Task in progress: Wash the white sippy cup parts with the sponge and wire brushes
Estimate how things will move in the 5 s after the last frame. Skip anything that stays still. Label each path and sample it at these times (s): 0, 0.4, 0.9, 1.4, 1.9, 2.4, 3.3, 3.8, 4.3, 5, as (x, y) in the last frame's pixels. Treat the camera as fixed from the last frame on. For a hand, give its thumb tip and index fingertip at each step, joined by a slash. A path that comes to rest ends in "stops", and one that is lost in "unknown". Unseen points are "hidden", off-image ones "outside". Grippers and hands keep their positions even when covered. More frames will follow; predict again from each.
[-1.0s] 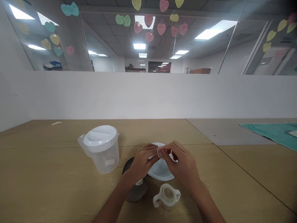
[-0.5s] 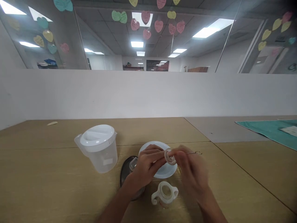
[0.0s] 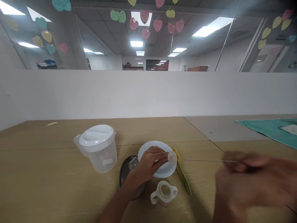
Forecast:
clear silicone nipple: (172, 157) (171, 157) (165, 161) (160, 153) (160, 151) (160, 150) (155, 149) (162, 152) (167, 149) (161, 149)
thin wire brush: (211, 161) (216, 164) (213, 169) (197, 144) (173, 142) (168, 148) (171, 149) (172, 149) (180, 144) (171, 146)
left hand: (168, 160)/(173, 159) (168, 160)/(172, 164) (166, 160)/(173, 161) (161, 156)/(164, 158) (160, 155)/(164, 158) (161, 154)/(165, 155) (158, 151)/(162, 152) (164, 157)/(167, 157) (165, 153)/(167, 154) (158, 151)/(161, 157)
right hand: outside/(258, 178) (228, 163)/(204, 166) (228, 171)/(201, 166) (182, 144)/(175, 150) (164, 145)/(161, 151) (173, 146)/(168, 151) (159, 147)/(164, 154) (176, 144)/(180, 158) (229, 141)/(221, 159) unknown

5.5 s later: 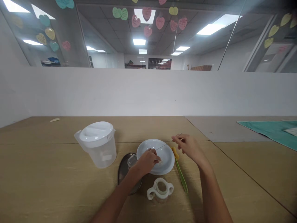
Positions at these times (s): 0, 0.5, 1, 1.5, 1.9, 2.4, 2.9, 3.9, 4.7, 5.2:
clear silicone nipple: (158, 161) (156, 156) (155, 151) (166, 152) (175, 161) (181, 171) (171, 168) hidden hidden hidden
thin wire brush: (165, 145) (163, 151) (161, 151) (151, 160) stops
left hand: (158, 161)/(162, 162) (156, 164)/(157, 164) (155, 153)/(156, 156) (166, 155)/(168, 157) (172, 168)/(171, 161) (172, 198)/(167, 180) (169, 199)/(170, 187) (134, 168)/(137, 171) (135, 173)/(139, 168) (134, 169)/(138, 167)
right hand: (173, 136)/(173, 144) (165, 144)/(167, 149) (164, 146)/(165, 147) (161, 152)/(160, 147) (172, 161)/(167, 158) (176, 169)/(168, 168) (169, 169)/(163, 169) (156, 180)/(157, 179) (159, 181)/(156, 180) (161, 183)/(156, 176)

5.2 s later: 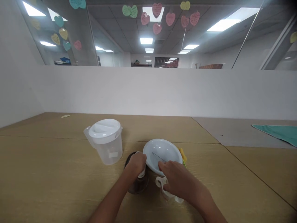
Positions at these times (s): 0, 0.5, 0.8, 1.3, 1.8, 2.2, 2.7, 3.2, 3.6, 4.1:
white screw ring: (142, 173) (150, 162) (160, 148) (182, 142) (189, 158) (180, 175) (172, 185) (170, 184) (168, 186) (168, 187)
left hand: (140, 167)/(144, 166) (157, 156)/(159, 156) (165, 158)/(166, 155) (194, 200)/(187, 162) (174, 195)/(174, 186) (172, 196)/(172, 186) (170, 201)/(171, 183) unknown
right hand: (169, 184)/(163, 176) (162, 156)/(153, 147) (162, 148)/(157, 148) (172, 138)/(177, 145) (182, 151)/(181, 157) (170, 176)/(174, 176) (169, 182)/(165, 186) (174, 177)/(164, 185) (174, 179)/(160, 189) (166, 175)/(162, 176)

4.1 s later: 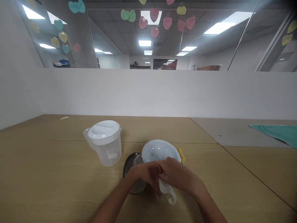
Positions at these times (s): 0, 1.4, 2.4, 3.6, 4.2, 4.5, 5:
sippy cup with white handles: (167, 191) (167, 190) (160, 187) (161, 185) (160, 184) (162, 185) (164, 186)
white screw ring: (165, 185) (165, 183) (157, 179) (160, 180) (161, 180) (161, 180) hidden
clear dome cap: (138, 160) (138, 160) (138, 160) (138, 157) (165, 151) (171, 162) (162, 177)
left hand: (161, 202)/(166, 186) (160, 196)/(172, 178) (152, 186)/(162, 166) (134, 154)/(136, 155) (160, 156)/(159, 159) (165, 184)/(165, 157) (160, 193)/(164, 174)
right hand: (165, 175)/(161, 176) (167, 180)/(164, 175) (165, 184)/(160, 170) (168, 182)/(162, 174) (166, 155)/(167, 148) (170, 167)/(164, 158) (168, 181)/(160, 172)

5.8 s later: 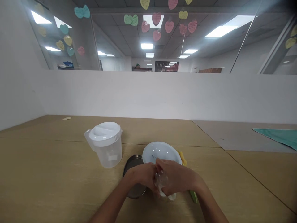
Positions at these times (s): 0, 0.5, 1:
left hand: (159, 204)/(163, 183) (159, 204)/(165, 176) (161, 201)/(162, 183)
right hand: (167, 194)/(161, 175) (170, 188)/(164, 170) (167, 185)/(160, 177)

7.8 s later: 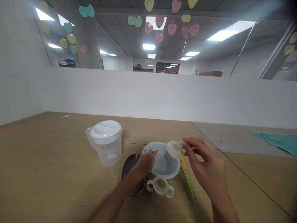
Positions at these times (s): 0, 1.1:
clear silicone nipple: (179, 146) (165, 157)
white screw ring: (174, 149) (162, 161)
left hand: (154, 160)/(158, 153) (170, 164)/(168, 142)
right hand: (186, 146)/(181, 142) (164, 152)/(162, 152)

